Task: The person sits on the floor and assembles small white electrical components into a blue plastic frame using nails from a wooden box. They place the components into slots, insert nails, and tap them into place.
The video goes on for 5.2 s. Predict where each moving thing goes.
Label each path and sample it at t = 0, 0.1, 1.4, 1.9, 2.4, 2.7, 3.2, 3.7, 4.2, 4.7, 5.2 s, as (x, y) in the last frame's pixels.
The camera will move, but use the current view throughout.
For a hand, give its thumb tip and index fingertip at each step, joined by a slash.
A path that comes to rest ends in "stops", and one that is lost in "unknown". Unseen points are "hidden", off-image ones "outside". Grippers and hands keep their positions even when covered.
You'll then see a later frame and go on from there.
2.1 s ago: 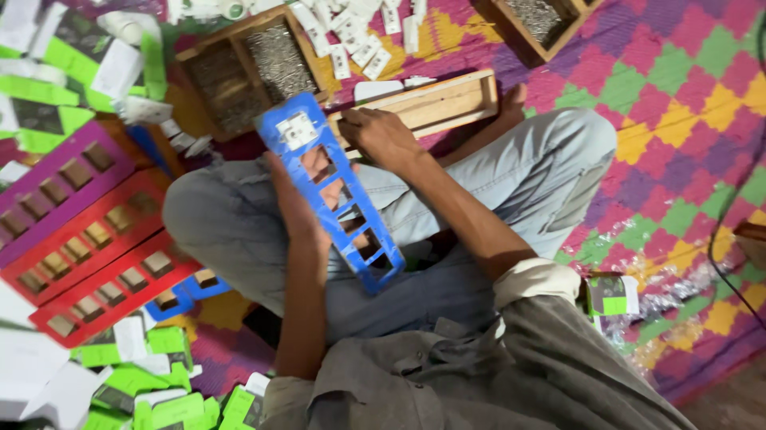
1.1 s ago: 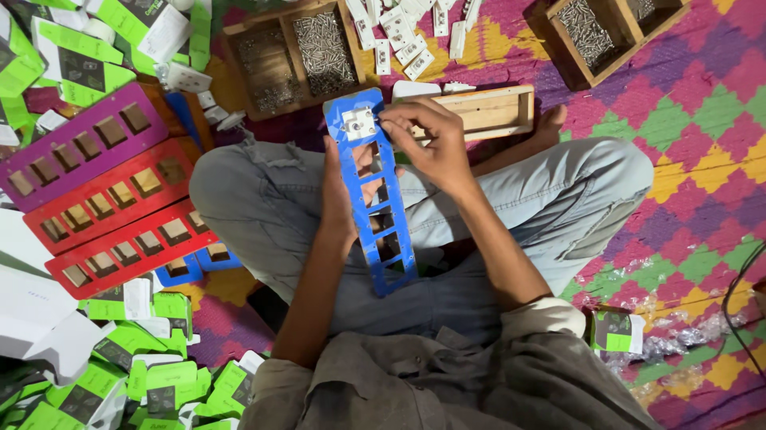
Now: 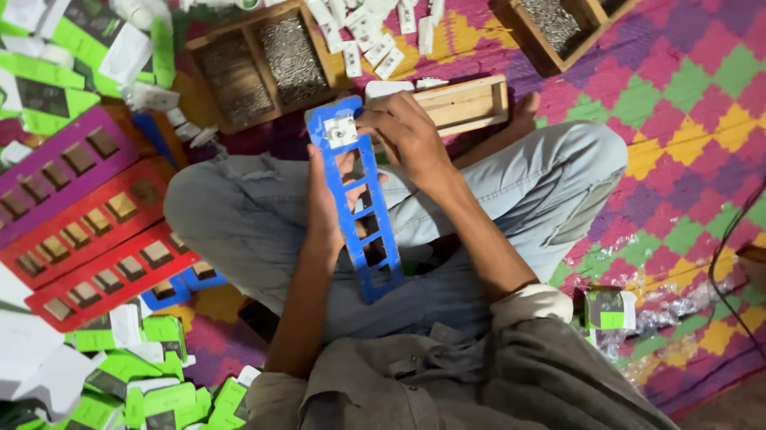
left hand: (307, 149)/(353, 128) (307, 150)/(353, 129) (297, 147)/(354, 133) (300, 149)/(357, 132) (304, 147)/(360, 134) (298, 145)/(355, 130) (303, 148)/(360, 132) (298, 148)/(356, 131) (303, 148)/(357, 130) (291, 147)/(348, 125) (291, 146)/(348, 126)
right hand: (365, 133)/(362, 117) (365, 131)/(363, 118) (360, 138)/(358, 120) (363, 133)/(360, 121) (361, 133)/(365, 122) (362, 136)/(365, 125) (362, 133)/(360, 122) (361, 136)/(361, 121) (361, 135)/(367, 124) (357, 150)/(356, 124) (358, 151)/(354, 119)

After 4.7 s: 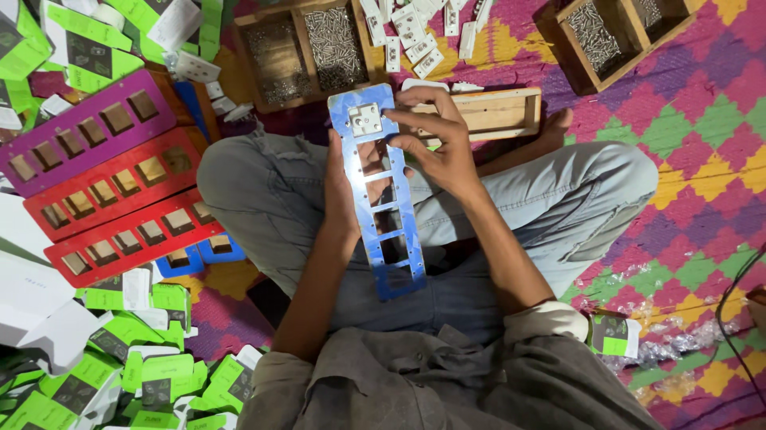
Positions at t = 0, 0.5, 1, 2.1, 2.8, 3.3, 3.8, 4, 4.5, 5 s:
blue plastic frame with white socket: (377, 191) (377, 190) (377, 190) (480, 195) (451, 205) stops
left hand: (327, 133)/(384, 119) (327, 132)/(384, 120) (326, 131)/(383, 119) (538, 227)/(542, 161) (508, 208)/(497, 155) (407, 134)/(403, 117) (404, 129)/(400, 118) (407, 129)/(403, 119) (411, 130)/(407, 122) (445, 161)/(427, 143)
right hand: (391, 144)/(395, 119) (392, 145)/(394, 113) (391, 145)/(394, 115) (632, 132)/(635, 133) (626, 102)/(638, 93) (626, 102)/(633, 97) (644, 83)/(647, 71) (641, 78)/(642, 73) (637, 82)/(641, 78) (615, 38)/(622, 30)

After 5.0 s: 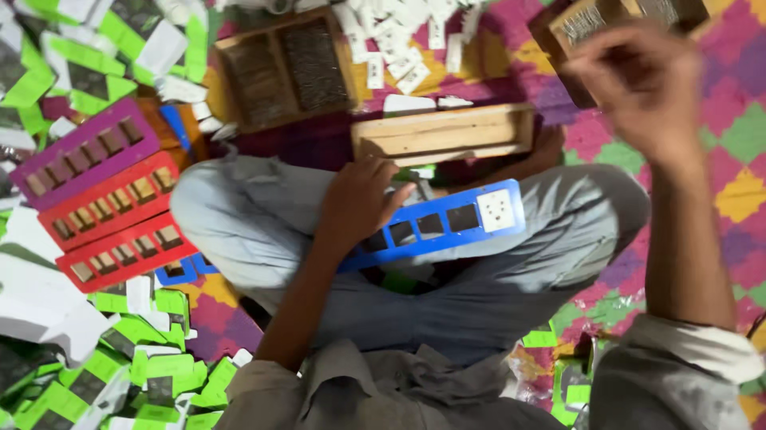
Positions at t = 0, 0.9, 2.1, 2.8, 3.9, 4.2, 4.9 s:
right hand: (582, 67)/(590, 57) (567, 32)/(567, 21) (620, 97)/(628, 92) (611, 98)/(620, 89) (285, 94)/(286, 89) (308, 60)/(300, 48) (556, 83)/(578, 67)

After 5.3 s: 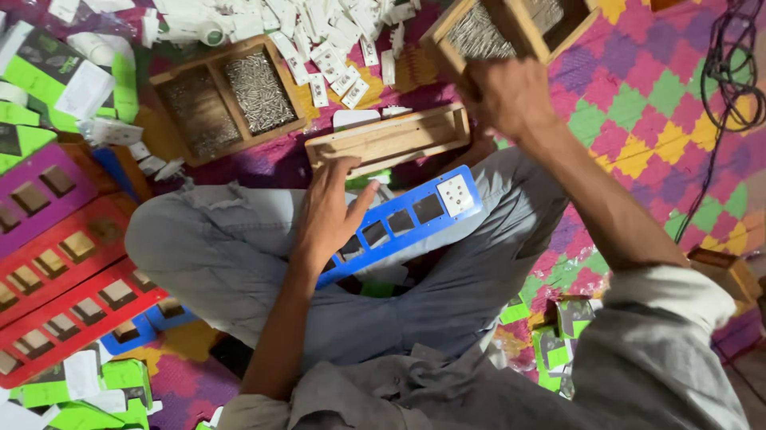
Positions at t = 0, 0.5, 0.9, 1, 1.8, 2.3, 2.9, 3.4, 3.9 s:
two-compartment wooden box of screws and nuts: (515, 26) (318, 208) (347, 237) (351, 241) (353, 240) (348, 242) (341, 237) stops
left hand: (374, 185)/(357, 161) (284, 263)/(262, 246) (297, 272)/(284, 242) (300, 269)/(288, 242) (309, 262)/(290, 234) (313, 250)/(303, 225) (308, 251)/(298, 227) stops
right hand: (463, 92)/(472, 87) (328, 313)/(314, 286) (415, 241)/(401, 221) (420, 251)/(399, 228) (395, 250)/(390, 240) (302, 153)/(293, 139) (332, 134)/(335, 131) (379, 223)/(355, 208) (399, 211)/(383, 194)

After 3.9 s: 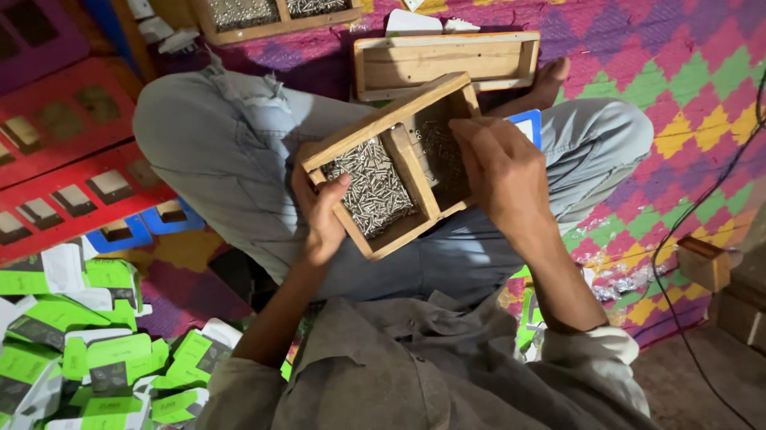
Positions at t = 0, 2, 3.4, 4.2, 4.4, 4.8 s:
right hand: (465, 149)/(456, 126) (453, 22)/(467, 15) unknown

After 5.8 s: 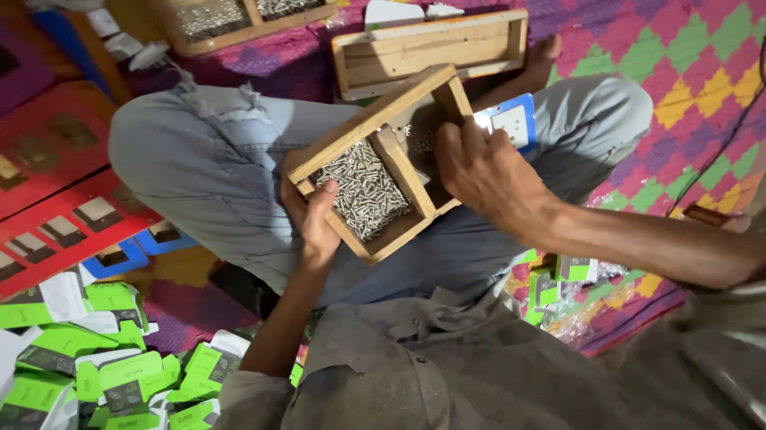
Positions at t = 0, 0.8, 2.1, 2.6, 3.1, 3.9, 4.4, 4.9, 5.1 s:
left hand: (329, 185)/(319, 155) (329, 186)/(317, 158) (323, 189)/(298, 159) (330, 187)/(317, 155) (328, 188)/(313, 157) (329, 192)/(321, 169) (327, 190)/(314, 161) (323, 196)/(321, 178) (319, 198)/(311, 169)
right hand: (475, 163)/(477, 154) (432, 115)/(425, 101) (451, 188)/(426, 168) (444, 177)/(434, 163) (422, 23)/(426, 9) (440, 155)/(418, 136) (440, 147)/(434, 121) unknown

